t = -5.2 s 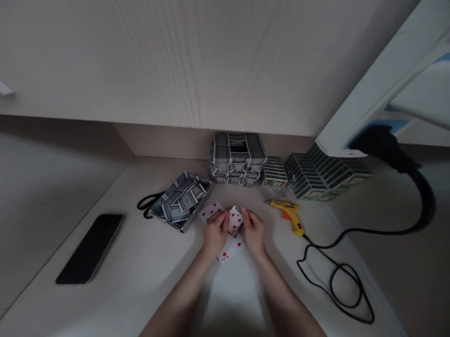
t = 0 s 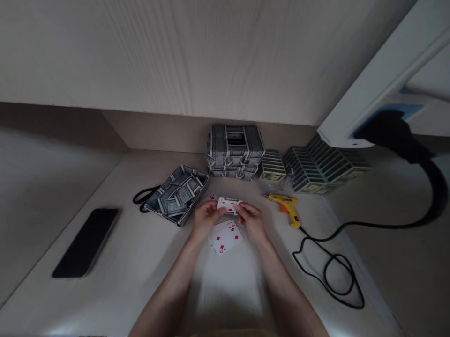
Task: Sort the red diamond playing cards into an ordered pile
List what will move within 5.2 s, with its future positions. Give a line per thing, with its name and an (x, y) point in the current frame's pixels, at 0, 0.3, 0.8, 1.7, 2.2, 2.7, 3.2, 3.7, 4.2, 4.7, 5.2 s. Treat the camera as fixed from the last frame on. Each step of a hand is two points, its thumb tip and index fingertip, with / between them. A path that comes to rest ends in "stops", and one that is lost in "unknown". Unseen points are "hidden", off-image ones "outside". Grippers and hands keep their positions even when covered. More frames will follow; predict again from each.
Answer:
folded red diamond playing cards: (229, 206) (229, 208) (230, 205) (224, 212) (224, 215) (225, 216) (226, 216) (225, 217) (225, 218) (225, 222) (223, 222)
left hand: (226, 210)/(223, 209) (228, 211)/(225, 210) (225, 207)/(222, 203) (219, 206)/(220, 211) (218, 207)/(219, 214) (218, 210)/(220, 216) (218, 213)/(222, 212) (219, 212)/(222, 212) (222, 211)/(224, 211) (221, 212)/(223, 213) (216, 212)/(221, 215)
right hand: (236, 207)/(236, 212) (236, 207)/(239, 212) (233, 208)/(236, 212) (227, 214)/(223, 214) (232, 211)/(230, 209) (231, 212)/(231, 209) (232, 213)/(232, 208) (231, 213)/(230, 211) (232, 213)/(231, 212) (231, 214)/(231, 215) (235, 211)/(227, 212)

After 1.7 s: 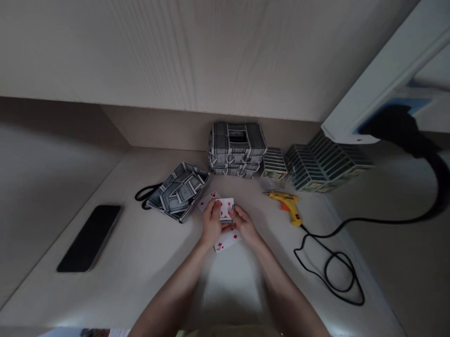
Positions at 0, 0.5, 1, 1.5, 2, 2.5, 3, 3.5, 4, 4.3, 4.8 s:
folded red diamond playing cards: (225, 209) (225, 212) (226, 213) (227, 213) (226, 214) (227, 215) (226, 218) (225, 219) (225, 221) (225, 220) (227, 216)
right hand: (229, 211)/(224, 211) (233, 208)/(231, 206) (232, 209)/(232, 206) (233, 210)/(233, 206) (232, 210)/(231, 208) (233, 210)/(232, 209) (232, 211)/(233, 212) (236, 208)/(228, 209) (231, 210)/(223, 223) (231, 210)/(224, 218) (231, 209)/(226, 214)

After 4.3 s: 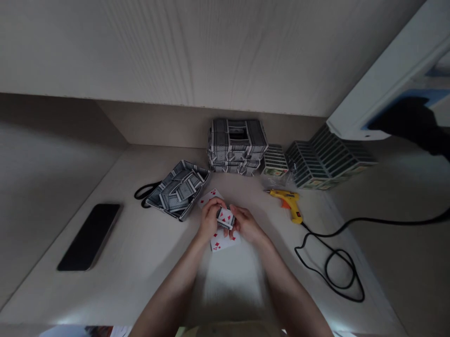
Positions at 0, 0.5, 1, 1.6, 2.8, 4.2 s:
left hand: (219, 206)/(225, 209) (227, 202)/(228, 204) (225, 200)/(229, 202) (227, 202)/(232, 204) (226, 203)/(229, 207) (222, 198)/(226, 204)
right hand: (232, 207)/(224, 216) (232, 206)/(226, 211) (231, 208)/(226, 204) (233, 209)/(228, 207) (231, 209)/(228, 212) (232, 206)/(227, 208)

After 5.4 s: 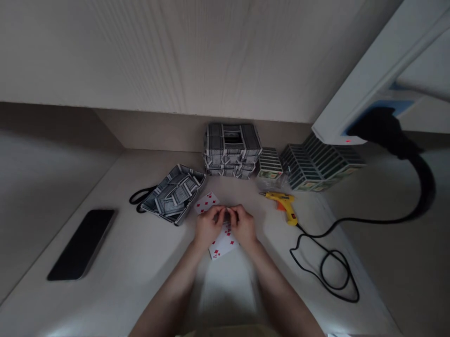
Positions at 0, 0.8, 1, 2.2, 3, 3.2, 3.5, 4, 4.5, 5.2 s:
left hand: (223, 212)/(226, 210) (221, 209)/(224, 206) (223, 209)/(224, 206) (223, 210)/(222, 209) (220, 205)/(218, 206) (223, 207)/(221, 207) (223, 209)/(221, 201) (224, 211)/(225, 203) (225, 213)/(230, 206) (224, 210)/(225, 203)
right hand: (231, 211)/(228, 212) (231, 210)/(229, 203) (231, 211)/(230, 200) (230, 213)/(225, 209) (228, 212)/(224, 206) (229, 209)/(228, 209) (232, 208)/(231, 207) (234, 209)/(231, 208) (236, 210)/(231, 209) (236, 205)/(235, 203)

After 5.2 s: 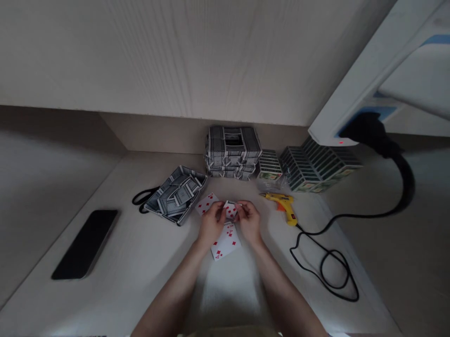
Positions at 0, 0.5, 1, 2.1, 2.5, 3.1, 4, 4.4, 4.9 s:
folded red diamond playing cards: (231, 211) (225, 211) (225, 214) (231, 218) (245, 207) (234, 207) stops
left hand: (226, 211)/(226, 204) (221, 209)/(223, 202) (222, 208)/(224, 203) (231, 214)/(232, 216) (230, 210)/(232, 212) (234, 216)/(228, 214) (232, 220)/(232, 215) stops
right hand: (237, 206)/(236, 204) (231, 210)/(229, 206) (230, 210)/(227, 208) (235, 207)/(232, 208) (252, 201)/(247, 202) (239, 205)/(238, 204) unknown

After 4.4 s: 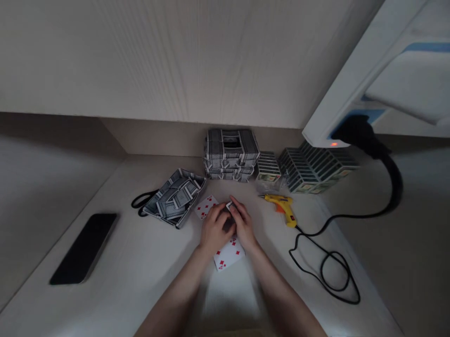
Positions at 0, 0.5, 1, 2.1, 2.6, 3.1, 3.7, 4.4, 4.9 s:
left hand: (231, 223)/(233, 218) (232, 223)/(233, 219) (230, 221)/(231, 217) (228, 221)/(230, 219) (230, 221)/(231, 223) (221, 208)/(223, 220) (226, 210)/(227, 212) (229, 218)/(222, 198) (224, 221)/(224, 199)

